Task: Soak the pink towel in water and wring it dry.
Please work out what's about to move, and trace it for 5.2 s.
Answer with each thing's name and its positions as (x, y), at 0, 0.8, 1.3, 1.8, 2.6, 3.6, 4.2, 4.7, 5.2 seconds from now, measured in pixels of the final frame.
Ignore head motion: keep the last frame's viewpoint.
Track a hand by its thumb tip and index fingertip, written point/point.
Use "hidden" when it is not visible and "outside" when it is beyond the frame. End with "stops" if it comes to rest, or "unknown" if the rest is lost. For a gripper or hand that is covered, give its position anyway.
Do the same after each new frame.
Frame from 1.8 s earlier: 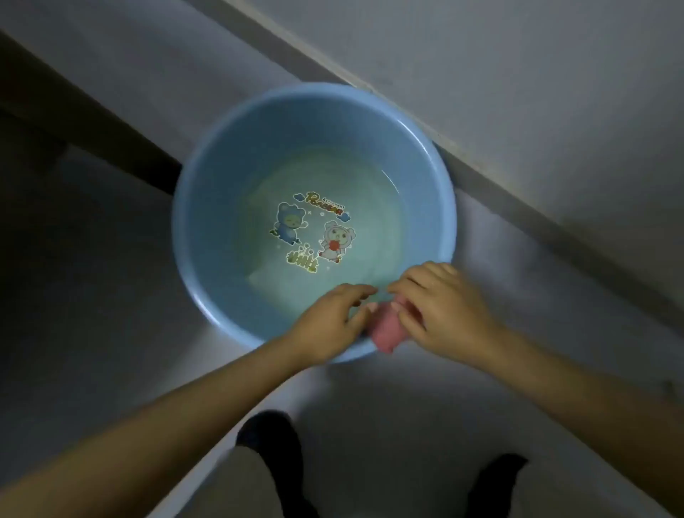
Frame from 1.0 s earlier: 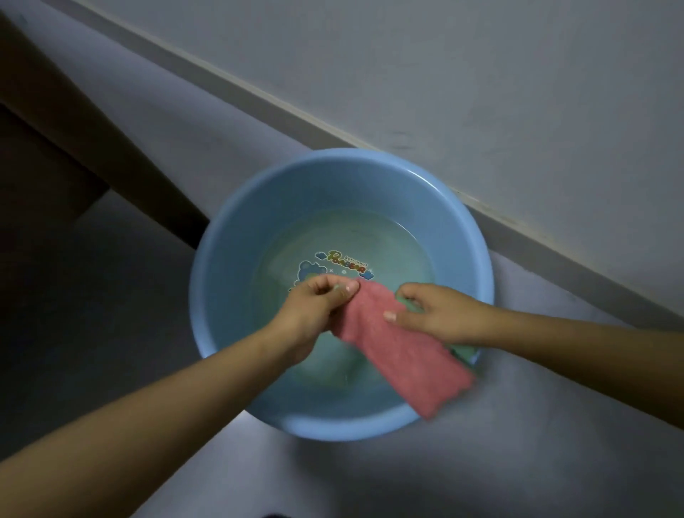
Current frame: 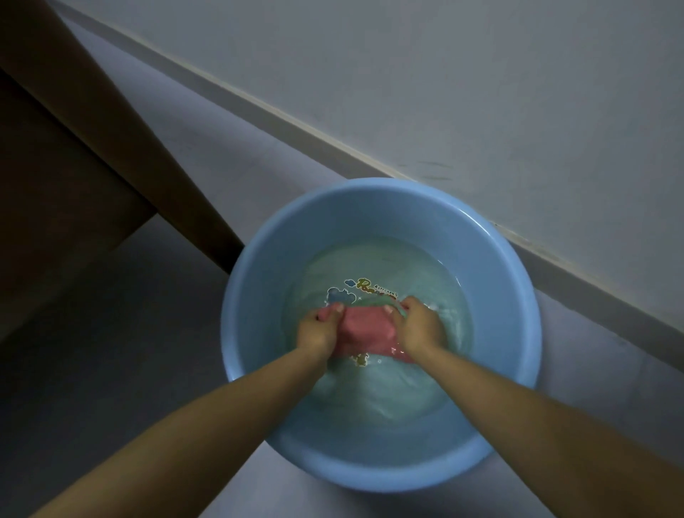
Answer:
pink towel: (366, 329) (369, 329) (363, 331) (363, 331) (365, 303) (359, 295) (381, 300) (395, 314) (389, 300)
left hand: (340, 303)/(339, 311) (352, 282)/(375, 308) (328, 307)/(328, 307) (315, 298)/(317, 303) (358, 304)/(353, 278) (347, 265)/(355, 269) (373, 289)/(376, 282) (390, 292)/(390, 299) (381, 269)/(376, 311)
right hand: (386, 304)/(395, 310) (376, 269)/(364, 299) (390, 319)/(396, 297) (395, 308)/(395, 310) (366, 311)/(364, 277) (364, 276)/(346, 279) (380, 294)/(375, 309) (393, 326)/(393, 332) (371, 311)/(396, 323)

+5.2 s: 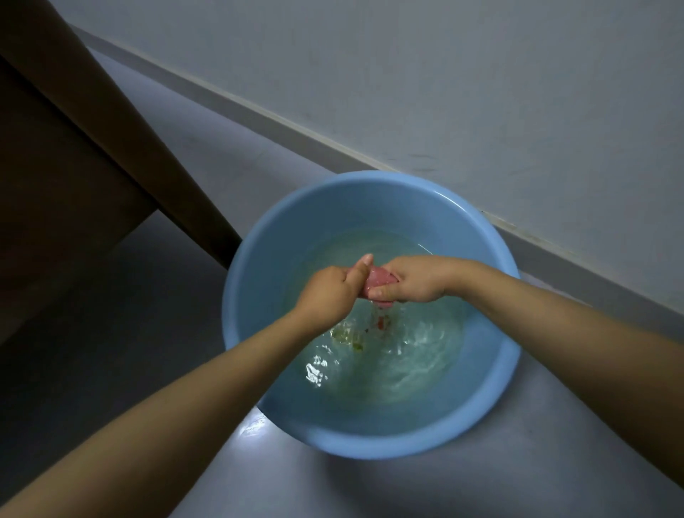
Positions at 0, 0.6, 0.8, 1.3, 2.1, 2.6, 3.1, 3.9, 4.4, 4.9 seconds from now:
pink towel: (381, 283) (391, 281) (396, 284) (392, 288) (394, 283) (391, 290) (385, 279) (374, 263) (372, 257) (382, 242)
left hand: (371, 254)/(369, 295) (384, 285)/(394, 253) (387, 277)/(395, 273) (384, 268)/(370, 304) (378, 265)/(387, 251) (392, 266)/(389, 285) (379, 255)/(371, 303) (361, 241)/(358, 237) (374, 243)/(384, 246) (395, 210)/(400, 241)
right hand: (363, 294)/(387, 304) (392, 281)/(390, 311) (396, 280)/(389, 314) (375, 303)/(404, 307) (385, 266)/(384, 292) (375, 301)/(395, 306) (374, 287)/(388, 294) (379, 256)/(372, 252) (403, 213)/(391, 213) (396, 206)/(394, 191)

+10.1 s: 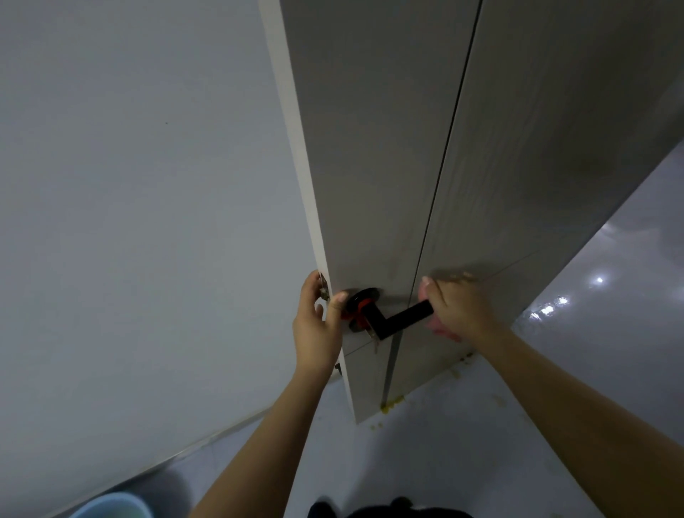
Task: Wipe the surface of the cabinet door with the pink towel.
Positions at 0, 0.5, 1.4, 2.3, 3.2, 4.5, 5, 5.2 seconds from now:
pink towel: (436, 318) (443, 330) (433, 324) (403, 386) outside outside outside outside
wooden door with black handles: (449, 182) (449, 186) (444, 187) (465, 231) outside outside outside outside
left hand: (342, 289)/(325, 266) (342, 292)/(332, 268) (342, 288)/(329, 265) (369, 343)/(346, 335) outside outside outside outside
right hand: (430, 284)/(436, 299) (438, 276)/(433, 303) (460, 273)/(446, 291) (458, 354)/(452, 349) outside outside outside outside

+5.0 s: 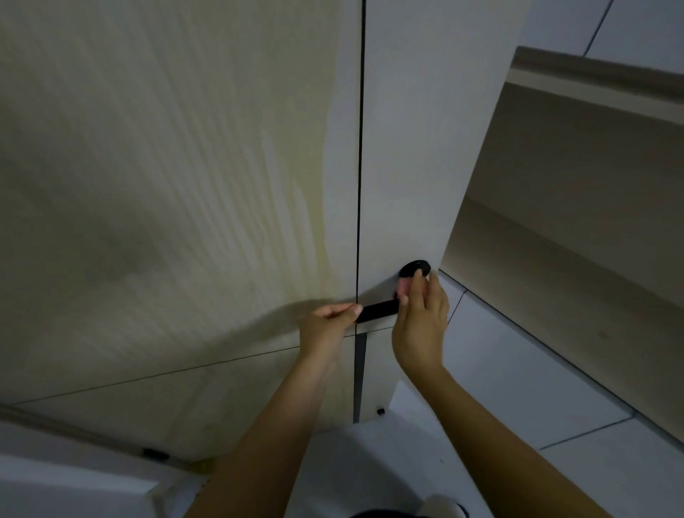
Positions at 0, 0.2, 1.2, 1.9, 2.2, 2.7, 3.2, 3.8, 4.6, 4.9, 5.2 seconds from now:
pink towel: (404, 288) (400, 338) (366, 345) (362, 346) (373, 352) (430, 366) (474, 424) outside hidden outside outside
wooden door with black handles: (267, 214) (266, 219) (263, 226) (261, 232) (260, 234) (264, 250) (309, 332) outside hidden hidden hidden
left hand: (361, 305)/(357, 303) (361, 304)/(359, 303) (360, 306)/(356, 308) (358, 308)/(356, 311) (358, 308)/(356, 311) (365, 327)/(358, 329) (369, 430)/(356, 417) outside unknown
right hand: (405, 297)/(418, 273) (419, 283)/(428, 281) (396, 304)/(373, 315) (382, 309)/(363, 322) (404, 305)/(382, 318) (438, 314)/(430, 312) (473, 433)/(454, 401) outside unknown

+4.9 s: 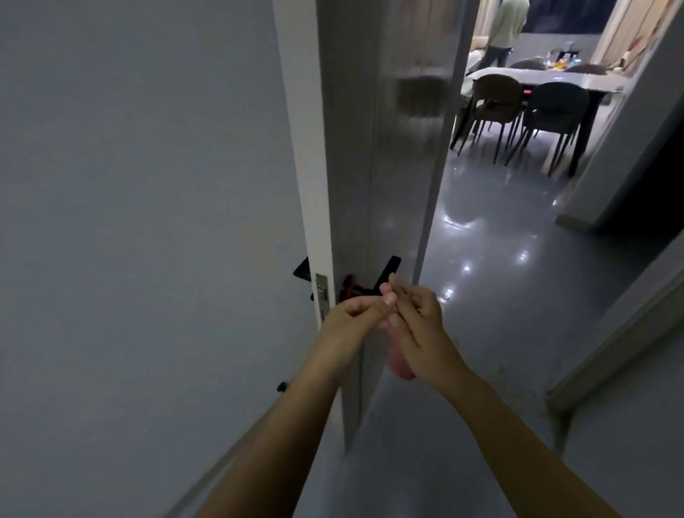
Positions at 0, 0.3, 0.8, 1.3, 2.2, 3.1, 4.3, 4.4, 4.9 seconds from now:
pink towel: (397, 342) (407, 307) (374, 189) (369, 8) outside outside outside outside outside
left hand: (394, 297)/(400, 304) (390, 276)/(395, 276) (360, 150)/(366, 151) outside outside unknown
right hand: (390, 310)/(390, 275) (410, 281)/(407, 246) (381, 163)/(389, 167) outside outside unknown

